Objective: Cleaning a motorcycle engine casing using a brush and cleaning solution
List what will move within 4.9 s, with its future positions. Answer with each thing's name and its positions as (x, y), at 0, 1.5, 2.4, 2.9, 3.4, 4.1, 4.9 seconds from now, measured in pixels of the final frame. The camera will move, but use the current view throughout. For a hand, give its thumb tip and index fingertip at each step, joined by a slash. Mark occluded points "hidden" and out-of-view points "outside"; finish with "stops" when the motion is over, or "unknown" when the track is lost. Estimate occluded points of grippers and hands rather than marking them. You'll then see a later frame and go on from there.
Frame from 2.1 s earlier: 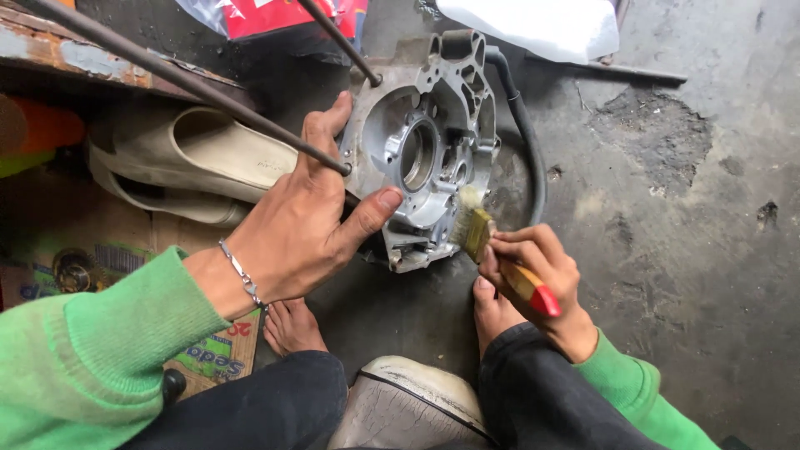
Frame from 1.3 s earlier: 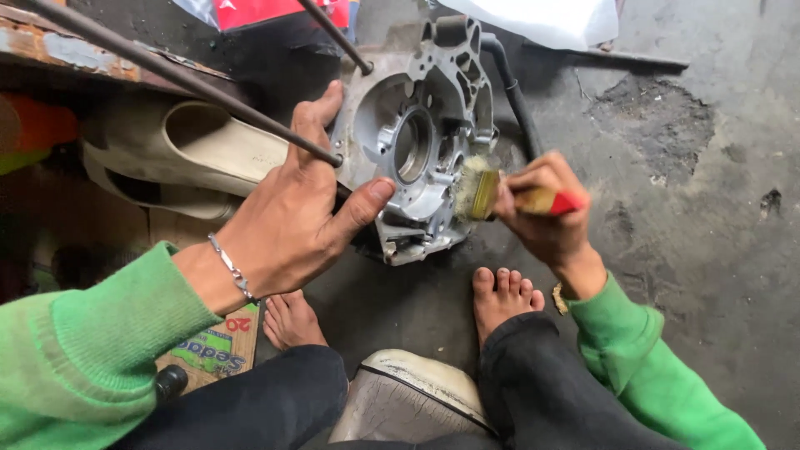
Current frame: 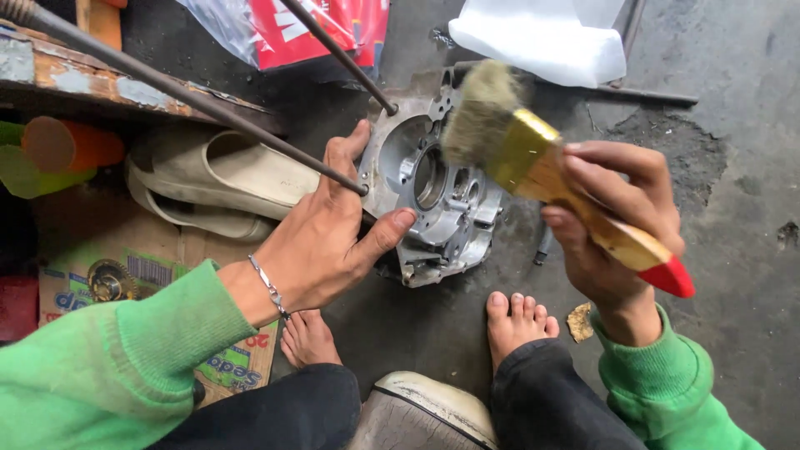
silver engine casing with long studs: (429, 177) (436, 175) (441, 175) stops
wooden paintbrush with red tip: (562, 181) (527, 213) (520, 265) (543, 220) (533, 217) (598, 214) (573, 216)
left hand: (408, 217)/(364, 128) (416, 225)/(362, 133) (434, 273)/(377, 140) (440, 274)/(370, 143) (444, 275)/(380, 138) (439, 276)/(380, 145) (440, 270)/(374, 144)
right hand: (557, 207)/(576, 169) (515, 223)/(508, 208) (516, 290)/(489, 269) (525, 240)/(531, 212) (522, 239)/(520, 219) (590, 219)/(587, 190) (568, 221)/(565, 208)

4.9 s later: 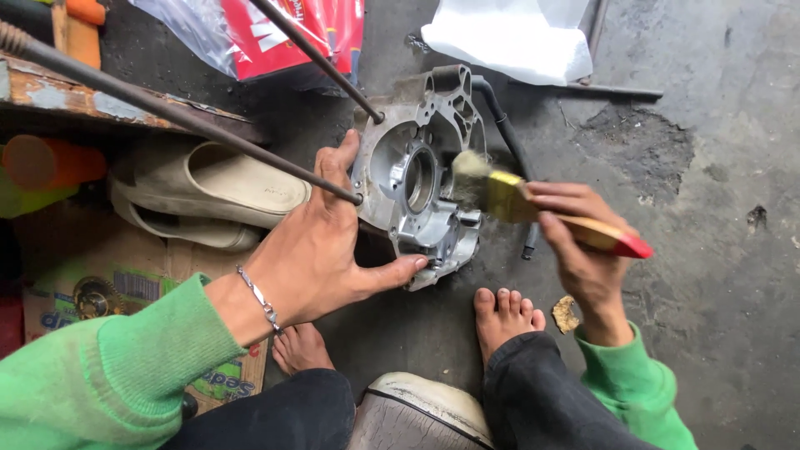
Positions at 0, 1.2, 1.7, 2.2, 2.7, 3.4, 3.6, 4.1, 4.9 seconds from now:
wooden paintbrush with red tip: (545, 210) (521, 211) (501, 222) (502, 265) (555, 205) (559, 217) (581, 176) (559, 183) (563, 177)
left hand: (420, 267)/(349, 148) (421, 273)/(358, 136) (426, 274)/(360, 147) (420, 272)/(350, 150) (422, 271)/(352, 142) (402, 262)/(343, 141) (405, 263)/(347, 144) (407, 263)/(338, 145) (422, 270)/(362, 134)
right hand: (540, 214)/(537, 203) (512, 215)/(508, 204) (494, 226)/(494, 220) (496, 270)/(490, 256) (548, 198)/(549, 192) (548, 214)/(549, 207) (574, 175)/(579, 158) (551, 175)/(545, 167) (561, 166)/(558, 161)

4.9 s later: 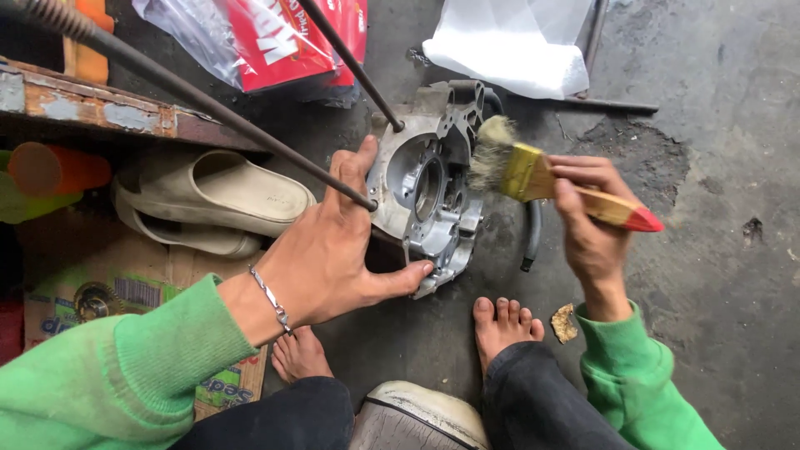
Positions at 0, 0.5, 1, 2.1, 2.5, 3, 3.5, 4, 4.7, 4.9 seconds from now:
silver engine casing with long studs: (426, 185) (427, 186) (430, 182) (406, 170) (409, 169) (413, 168) (422, 171) (413, 168) stops
wooden paintbrush with red tip: (562, 188) (531, 208) (539, 272) (511, 265) (511, 260) (493, 271) (486, 240) (487, 266) (475, 256) (485, 230)
left hand: (424, 278)/(367, 146) (422, 273)/(367, 145) (411, 260)/(380, 128) (362, 233)/(352, 104) (366, 232)/(358, 105) (378, 241)/(363, 102) (395, 251)/(369, 105) (377, 240)/(361, 110) (377, 240)/(362, 111) (383, 241)/(340, 104)
right hand: (561, 178)/(558, 172) (518, 207)/(517, 198) (528, 264)/(519, 258) (509, 264)/(500, 257) (509, 255)/(505, 250) (484, 260)/(483, 261) (481, 226)/(490, 234) (478, 266)/(480, 258) (472, 281)/(465, 259) (474, 242)/(474, 228)

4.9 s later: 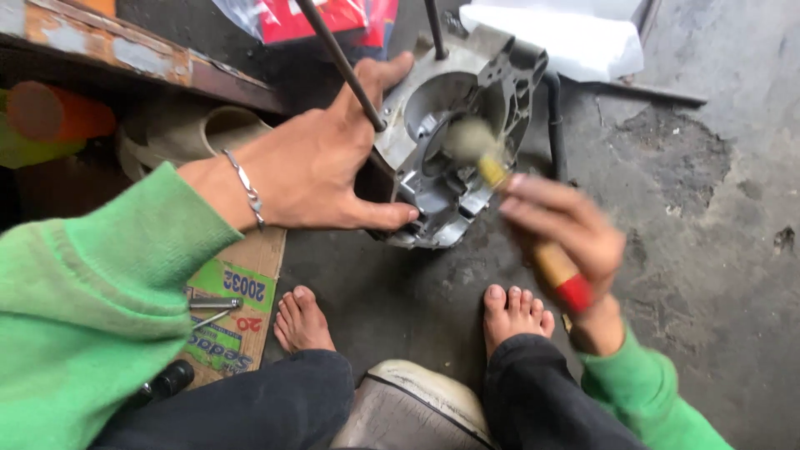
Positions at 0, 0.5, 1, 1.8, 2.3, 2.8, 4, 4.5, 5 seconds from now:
silver engine casing with long studs: (452, 135) (453, 139) (459, 141) (466, 142) (471, 148) (493, 148) (504, 158) (479, 156) (471, 152)
wooden paintbrush with red tip: (519, 212) (516, 213) (515, 224) (553, 248) (545, 229) (779, 144) outside (697, 153) (714, 141)
left hand: (405, 217)/(381, 54) (410, 220)/(378, 57) (426, 226)/(382, 64) (426, 235)/(402, 96) (433, 239)/(422, 98) (461, 257)/(454, 93) (487, 262)/(475, 102) (448, 240)/(444, 83) (434, 233)/(429, 76)
right hand: (505, 225)/(507, 209) (507, 236)/(502, 218) (507, 237)/(488, 209) (537, 264)/(534, 250) (533, 225)/(526, 220) outside outside (721, 125)/(724, 148) (742, 112)/(742, 129)

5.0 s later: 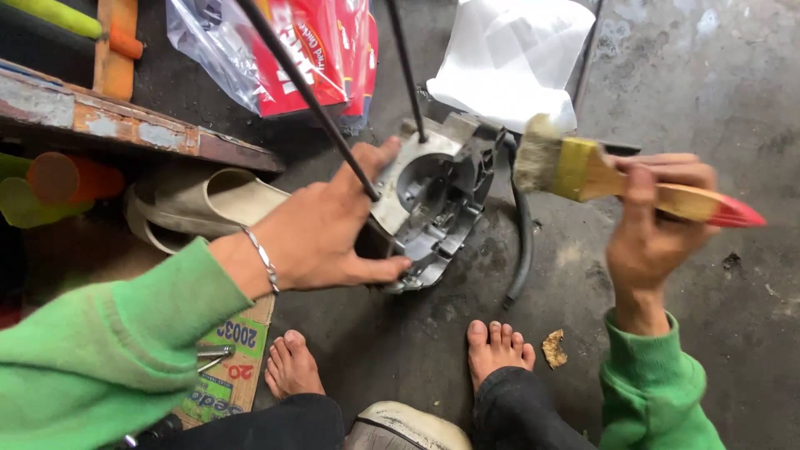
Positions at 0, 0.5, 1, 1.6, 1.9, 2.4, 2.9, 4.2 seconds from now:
silver engine casing with long studs: (434, 200) (414, 197) (416, 198) (418, 199) (420, 203) (411, 202) (405, 198) (433, 195)
wooden paintbrush with red tip: (628, 185) (547, 213) (550, 201) (549, 202) (541, 191) (542, 196) (516, 223) (506, 284)
left hand: (407, 269)/(396, 141) (382, 259)/(369, 143) (378, 259)/(368, 141) (384, 261)/(368, 138) (390, 269)/(376, 142) (386, 263)/(369, 145) (381, 259)/(361, 143) (422, 288)/(397, 148)
right hand: (643, 163)/(646, 175) (553, 208)/(549, 211) (555, 188)/(551, 195) (555, 187)/(548, 194) (549, 186)/(541, 184) (549, 210)/(542, 196) (503, 240)/(505, 235) (532, 412)/(474, 356)

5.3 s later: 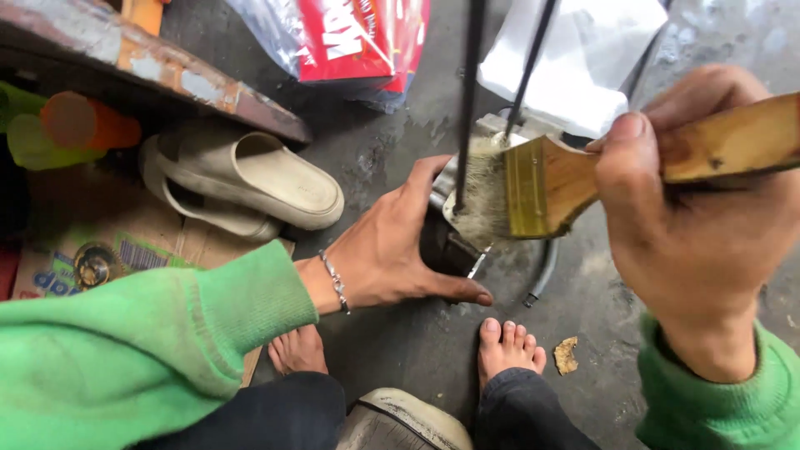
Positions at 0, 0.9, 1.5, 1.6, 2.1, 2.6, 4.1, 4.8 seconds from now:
silver engine casing with long studs: (488, 194) (489, 198) (491, 196) (490, 196) (483, 198) (485, 202) (459, 187) (449, 188)
wooden paintbrush with red tip: (625, 169) (641, 315) (635, 207) (643, 241) (629, 164) (634, 179) (596, 215) (591, 240)
left hand: (488, 299)/(456, 162) (472, 299)/(451, 167) (485, 305)/(466, 178) (484, 303)/(465, 178) (478, 300)/(450, 172) (480, 302)/(457, 179) (427, 257)/(405, 162) (405, 249)/(390, 163)
right hand: (652, 124)/(656, 151) (735, 283)/(728, 297) (693, 158)/(677, 176) (659, 171)/(672, 199) (639, 107)/(653, 135) (641, 111)/(668, 143) (614, 199)/(614, 215) (599, 222)/(602, 235)

